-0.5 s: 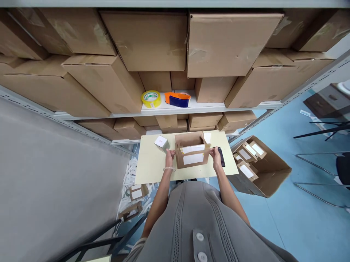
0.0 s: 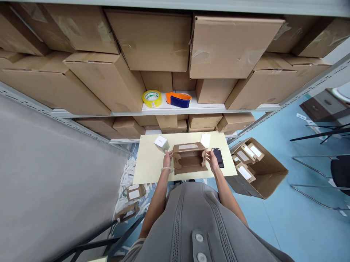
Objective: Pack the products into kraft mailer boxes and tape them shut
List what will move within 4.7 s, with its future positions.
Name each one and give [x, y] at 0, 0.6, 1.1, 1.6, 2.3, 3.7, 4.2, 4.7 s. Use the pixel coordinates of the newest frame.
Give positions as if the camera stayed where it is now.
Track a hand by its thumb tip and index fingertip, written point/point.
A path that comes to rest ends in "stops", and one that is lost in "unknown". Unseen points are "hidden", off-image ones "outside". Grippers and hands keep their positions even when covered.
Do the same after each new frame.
kraft mailer box: [190, 158] [193, 155] [189, 153] [200, 154] outside outside outside outside
left hand: [165, 149]/[174, 150] [168, 147]/[173, 150] [162, 153]/[171, 156] [173, 163]/[179, 165] outside unknown
right hand: [212, 149]/[204, 152] [216, 145]/[210, 146] [211, 142]/[206, 144] [223, 140]/[220, 144] [143, 234]/[134, 228] outside outside outside

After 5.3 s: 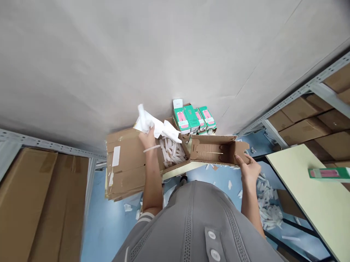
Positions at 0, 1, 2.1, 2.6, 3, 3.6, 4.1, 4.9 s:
kraft mailer box: [217, 151] [218, 153] [227, 161] [224, 153] [218, 150] [227, 166] [245, 181] outside
bunch of white paper strips: [156, 126] [220, 155] [222, 162] [219, 155] [215, 153] [226, 169] [252, 188] outside
bunch of white paper strips: hidden hidden [171, 142] [164, 134] [175, 130] [223, 157] [240, 171] [315, 234]
left hand: [154, 124]/[152, 123] [215, 157]/[222, 149] [178, 144]/[176, 143] [165, 136]/[164, 135] [181, 130]/[181, 128] [226, 161]/[229, 161] [257, 185]/[267, 186] outside
right hand: [237, 156]/[243, 155] [237, 161]/[243, 160] [250, 172]/[255, 172] [245, 162]/[251, 161] [241, 159]/[246, 159] [249, 181]/[254, 181] [275, 202]/[276, 199] outside

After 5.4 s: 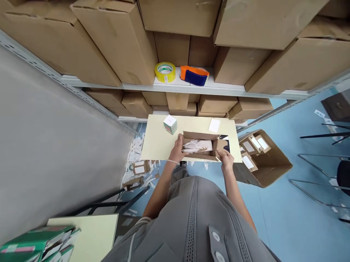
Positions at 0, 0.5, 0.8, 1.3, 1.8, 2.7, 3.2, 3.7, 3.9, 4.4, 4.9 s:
kraft mailer box: [201, 146] [195, 136] [193, 137] [195, 139] [196, 142] [193, 138] [194, 137] stops
green and pink product box: [170, 124] [170, 124] [170, 124] [168, 123] [192, 116] [191, 132] [196, 130] stops
bunch of white paper strips: [201, 146] [194, 134] [193, 135] [193, 135] [193, 135] hidden hidden hidden hidden hidden hidden
bunch of white paper strips: [192, 146] [189, 138] [188, 141] [188, 141] [188, 141] hidden hidden hidden hidden hidden hidden
left hand: [189, 153]/[183, 134] [189, 145]/[178, 132] [188, 146]/[177, 134] [186, 146]/[176, 135] [184, 146]/[178, 134] [185, 145]/[175, 134] [185, 145]/[176, 134] [181, 147]/[172, 135] [180, 151]/[178, 135] [181, 143]/[178, 134] [179, 140]/[175, 135]
right hand: [218, 151]/[222, 150] [209, 130]/[211, 128] [189, 121]/[190, 114] [165, 125]/[167, 115] [204, 117]/[208, 104] [203, 131]/[202, 132] [211, 132]/[207, 127] [215, 142]/[206, 132] [213, 141]/[205, 133] [207, 136]/[205, 132] [207, 137]/[209, 127]

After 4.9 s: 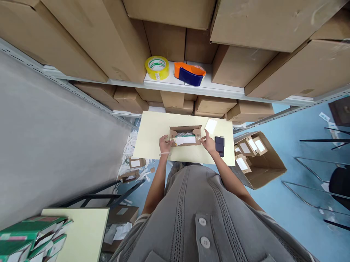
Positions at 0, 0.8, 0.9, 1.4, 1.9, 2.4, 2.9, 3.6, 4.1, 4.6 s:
orange and blue tape dispenser: [190, 74] [190, 74] [190, 74] [190, 74] [189, 75] [187, 72] [201, 130] [199, 135] [190, 136] [186, 136]
left hand: [172, 141]/[168, 136] [172, 141]/[172, 131] [172, 140]/[172, 132] [180, 142]/[179, 132] [179, 144]/[181, 134] [178, 145]/[181, 135] [180, 145]/[181, 135] [188, 131]/[189, 136] [178, 134]/[177, 137] [168, 134]/[167, 136]
right hand: [200, 140]/[204, 130] [199, 142]/[196, 133] [198, 143]/[196, 133] [196, 143]/[196, 134] [196, 84]/[195, 72] [190, 72]/[193, 73] [205, 119]/[206, 128] [204, 126]/[207, 134] [197, 126]/[197, 137] [192, 126]/[193, 137]

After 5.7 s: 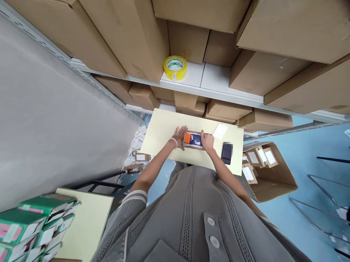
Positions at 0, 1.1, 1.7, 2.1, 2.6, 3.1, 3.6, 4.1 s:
orange and blue tape dispenser: [193, 139] [217, 143] [217, 150] [223, 150] [209, 77] [201, 78] [206, 78] [206, 78]
left hand: [183, 150]/[187, 129] [181, 147]/[187, 130] [182, 147]/[188, 129] [182, 148]/[187, 130] [181, 148]/[187, 130] [183, 148]/[187, 129] [183, 132]/[174, 130] [181, 128]/[184, 135]
right hand: [202, 131]/[201, 140] [226, 135]/[227, 141] [224, 142]/[225, 146] [234, 142]/[233, 150] [219, 83]/[221, 77] [204, 81]/[211, 73] [214, 136]/[208, 137] [211, 133]/[203, 135]

